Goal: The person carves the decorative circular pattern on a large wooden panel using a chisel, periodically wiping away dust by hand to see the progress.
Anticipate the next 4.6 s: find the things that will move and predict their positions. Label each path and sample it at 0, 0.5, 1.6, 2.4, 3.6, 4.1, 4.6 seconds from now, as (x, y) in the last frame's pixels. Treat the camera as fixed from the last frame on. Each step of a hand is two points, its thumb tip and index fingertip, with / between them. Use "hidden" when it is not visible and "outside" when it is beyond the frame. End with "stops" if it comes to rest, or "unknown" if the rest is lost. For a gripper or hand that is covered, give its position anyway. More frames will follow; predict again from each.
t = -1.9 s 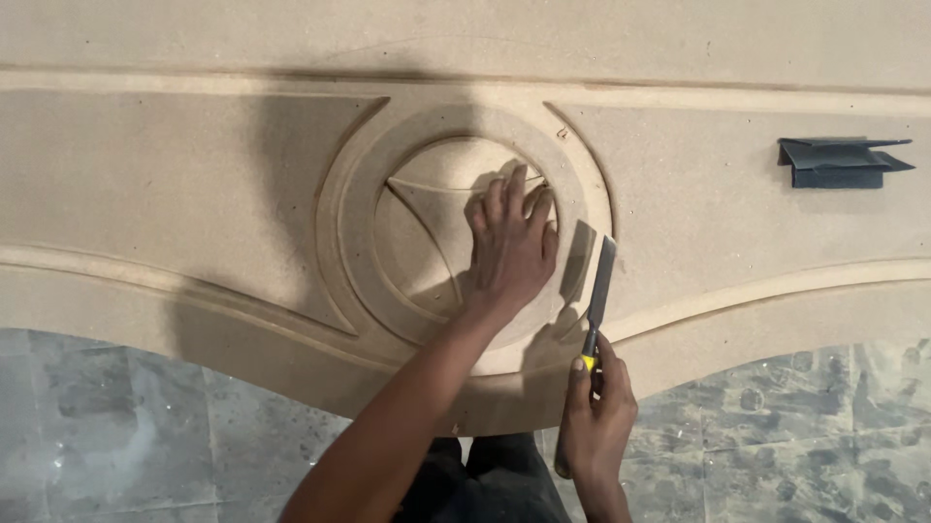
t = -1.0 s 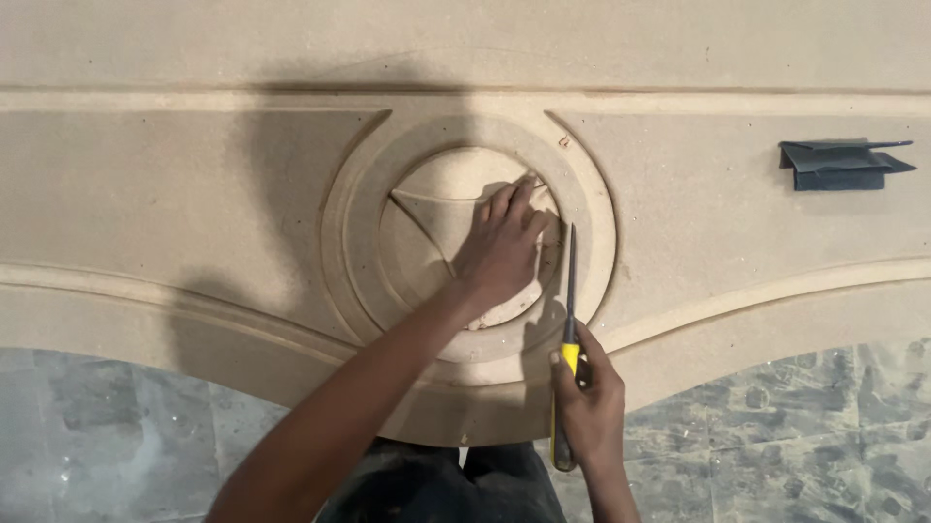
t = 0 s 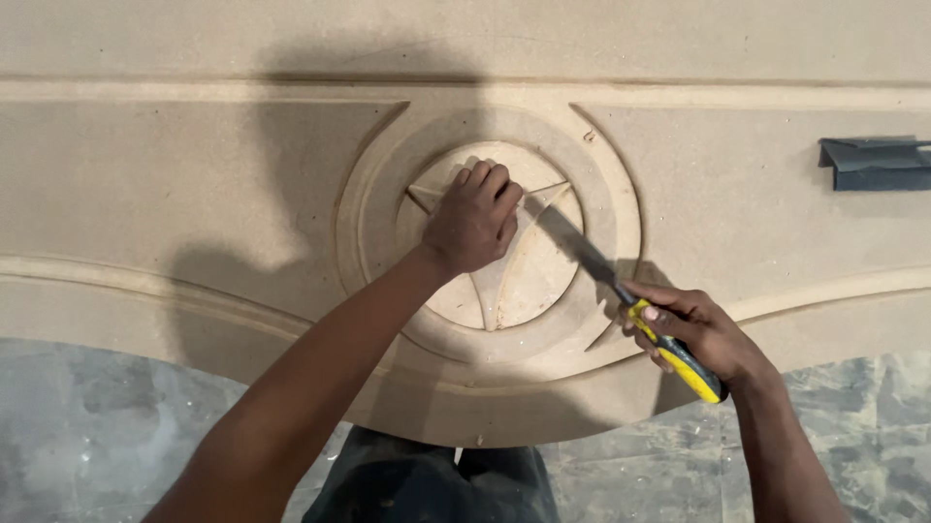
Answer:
chisel with yellow and black handle: (627, 296) (583, 292) (602, 393) (659, 373) (652, 391) (635, 384) (634, 383)
left hand: (508, 214)/(509, 198) (508, 213)/(507, 198) (568, 257)/(576, 204) (520, 404)/(532, 354) (618, 343)/(628, 300) (593, 334)/(625, 290) (601, 344)/(625, 292)
right hand: (641, 315)/(615, 290) (578, 304)/(582, 275) (582, 408)/(613, 379) (649, 399)/(672, 367) (632, 405)/(661, 369) (615, 402)/(629, 370) (618, 407)/(647, 367)

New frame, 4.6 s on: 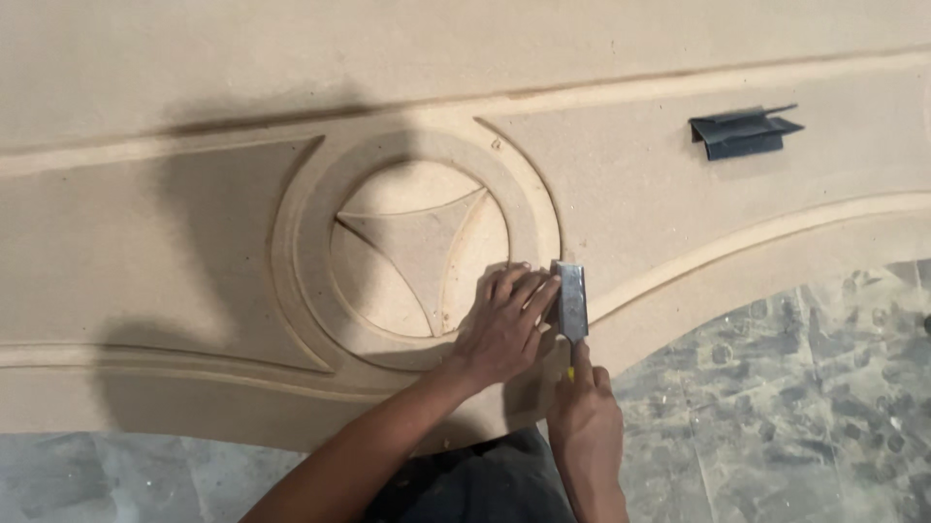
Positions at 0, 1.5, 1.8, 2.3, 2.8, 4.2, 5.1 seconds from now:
chisel with yellow and black handle: (575, 360) (684, 106) (674, 77) (632, 83) (629, 73) (659, 82) (644, 79)
left hand: (539, 330)/(551, 278) (564, 156)/(544, 122) (567, 158)/(542, 122) (562, 158)/(532, 121) (558, 150)/(519, 122) (556, 157)/(523, 130) (554, 156)/(521, 128)
right hand: (565, 385)/(584, 343) (730, 121)/(703, 85) (704, 82)/(673, 60) (662, 83)/(631, 67) (658, 79)/(633, 61) (688, 96)/(662, 68) (670, 72)/(653, 70)

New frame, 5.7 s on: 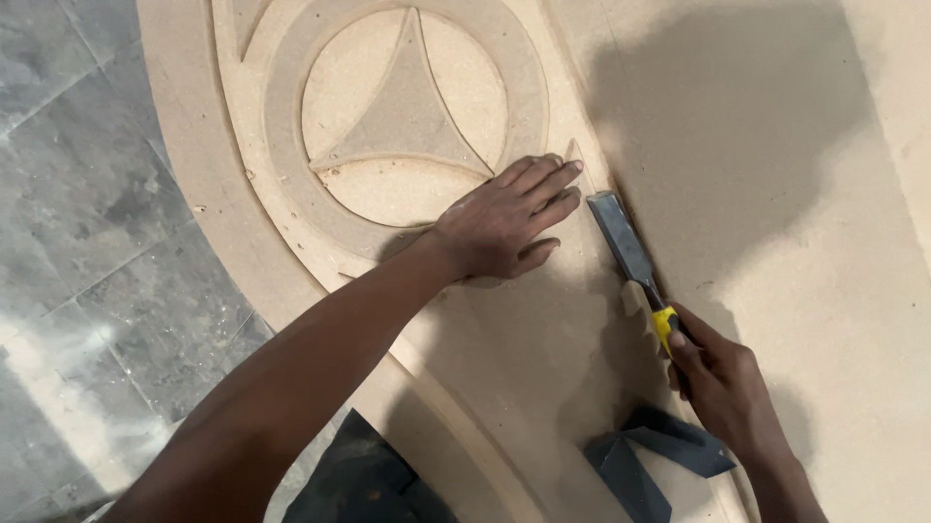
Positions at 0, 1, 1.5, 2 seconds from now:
chisel with yellow and black handle: (659, 307) (674, 333) (649, 334) (651, 358)
left hand: (551, 249)/(578, 198) (552, 251)/(576, 197) (584, 258)/(606, 190) (452, 418)/(495, 379)
right hand: (676, 337)/(676, 317) (692, 364)/(693, 336) (641, 365)/(657, 351) (607, 380)/(626, 361)

